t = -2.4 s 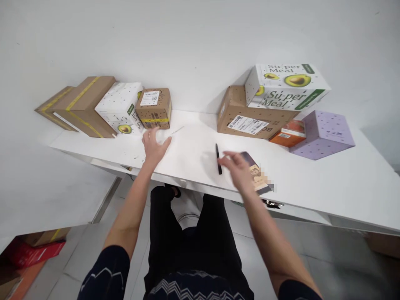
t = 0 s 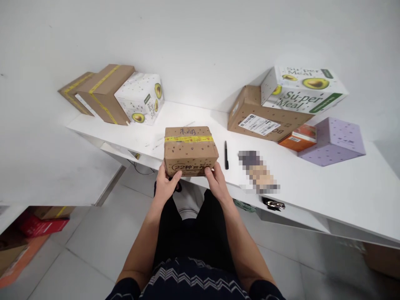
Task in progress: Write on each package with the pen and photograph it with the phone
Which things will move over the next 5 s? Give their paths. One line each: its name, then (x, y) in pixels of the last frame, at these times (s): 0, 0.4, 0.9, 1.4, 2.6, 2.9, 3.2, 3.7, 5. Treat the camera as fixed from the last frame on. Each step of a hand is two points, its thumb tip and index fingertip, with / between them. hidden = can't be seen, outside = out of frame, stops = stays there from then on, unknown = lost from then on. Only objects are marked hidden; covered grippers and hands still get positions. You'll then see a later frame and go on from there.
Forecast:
small dotted cardboard box with yellow tape: (191, 151) (192, 148) (189, 153) (188, 159) (198, 144) (195, 141) stops
black pen: (226, 155) (226, 155) (226, 155) (226, 155) (226, 151) (230, 153) (254, 146) (234, 131) (228, 131)
left hand: (179, 171)/(171, 158) (164, 167)/(163, 152) (158, 167)/(163, 153) (155, 169)/(148, 151) (217, 160)/(218, 151) (208, 155)/(210, 148) (209, 155)/(212, 149) (208, 155)/(210, 151) (208, 153)/(210, 151)
right hand: (206, 168)/(205, 158) (215, 167)/(211, 152) (218, 168)/(216, 152) (223, 169)/(224, 151) (223, 157)/(225, 148) (230, 154)/(224, 151) (246, 143)/(249, 142) (223, 127)/(222, 130) (218, 130)/(214, 137)

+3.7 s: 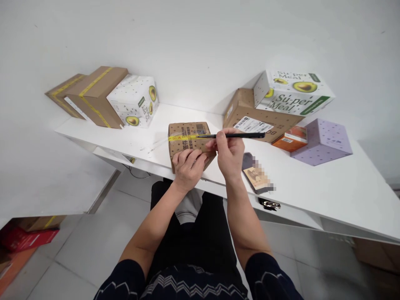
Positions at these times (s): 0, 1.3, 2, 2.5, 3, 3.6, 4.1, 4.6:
black pen: (231, 136) (230, 138) (245, 151) (214, 158) (208, 161) stops
smartphone with picture case: (257, 173) (257, 173) (257, 173) (257, 173) (253, 171) (254, 173) (211, 185) (207, 178)
right hand: (220, 131)/(218, 134) (214, 134)/(211, 141) (237, 142)/(231, 136) (216, 159)/(211, 150) (241, 174)/(258, 162) (262, 174)/(245, 166) (223, 173)/(188, 179) (217, 164)/(185, 167)

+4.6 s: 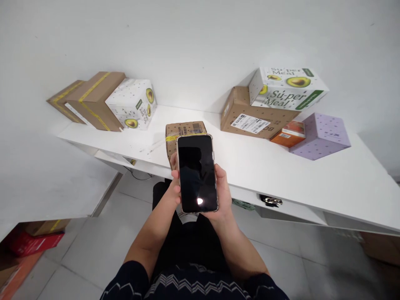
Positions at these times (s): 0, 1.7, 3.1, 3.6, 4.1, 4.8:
small dotted cardboard box with yellow tape: (186, 142) (185, 144) (199, 104) (215, 105) stops
smartphone with picture case: (198, 173) (215, 170) (255, 171) stops
white Super Meal avocado box: (132, 103) (132, 103) (132, 103) (132, 103) (133, 102) (145, 114)
left hand: (222, 176)/(234, 172) (201, 162)/(203, 154) (202, 116)/(199, 100) (215, 114)/(214, 100) (148, 103)/(128, 89) (153, 119)/(135, 107)
right hand: (212, 162)/(181, 166) (236, 159)/(201, 158) (222, 164)/(218, 169) (223, 166)/(219, 170) stops

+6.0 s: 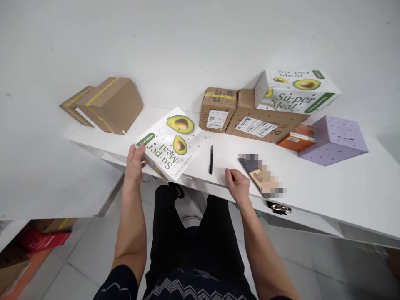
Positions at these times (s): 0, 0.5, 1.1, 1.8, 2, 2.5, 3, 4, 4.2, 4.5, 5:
black pen: (211, 159) (211, 159) (211, 159) (211, 159) (211, 159) (215, 162) (232, 159) (203, 130) stops
white Super Meal avocado box: (171, 144) (166, 147) (165, 147) (176, 150) (177, 149) (178, 149) (180, 147) stops
left hand: (143, 145)/(143, 144) (133, 151)/(135, 148) (166, 180)/(150, 166) (154, 168)/(144, 155) (154, 168)/(138, 154) (165, 167)/(154, 155) (168, 165)/(156, 153) (171, 164)/(167, 154) stops
right hand: (227, 170)/(225, 176) (227, 170)/(226, 176) (199, 154)/(196, 141) (206, 157)/(207, 141) (218, 153)/(213, 145) (219, 165)/(213, 164) (228, 158)/(228, 156) (185, 130)/(189, 137) stops

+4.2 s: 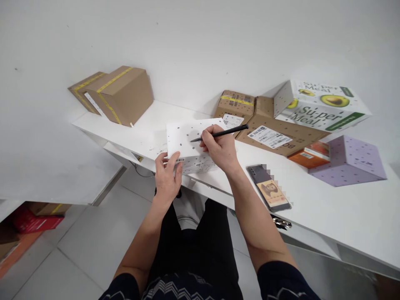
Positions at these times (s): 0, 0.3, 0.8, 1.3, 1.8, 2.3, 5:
black pen: (221, 133) (217, 133) (218, 133) (220, 134) (246, 160) (222, 169) (229, 178)
smartphone with picture case: (269, 187) (269, 187) (269, 187) (269, 187) (269, 187) (269, 187) (193, 179)
right hand: (201, 131)/(204, 139) (200, 132)/(203, 140) (200, 132)/(203, 140) (202, 131)/(204, 140) (242, 153)/(239, 147) (225, 166)/(220, 160) (206, 169)/(182, 170)

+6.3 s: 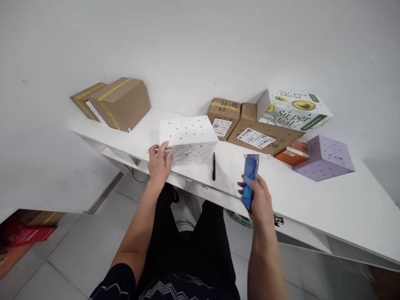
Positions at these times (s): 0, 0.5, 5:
white Super Meal avocado box: (188, 140) (177, 125) (187, 110)
large plain cardboard box with yellow tape: (121, 104) (121, 104) (146, 139)
left hand: (172, 152)/(166, 143) (165, 132)/(160, 125) (126, 160)/(119, 145)
right hand: (250, 180)/(247, 172) (249, 182)/(261, 176) (179, 143)/(175, 143)

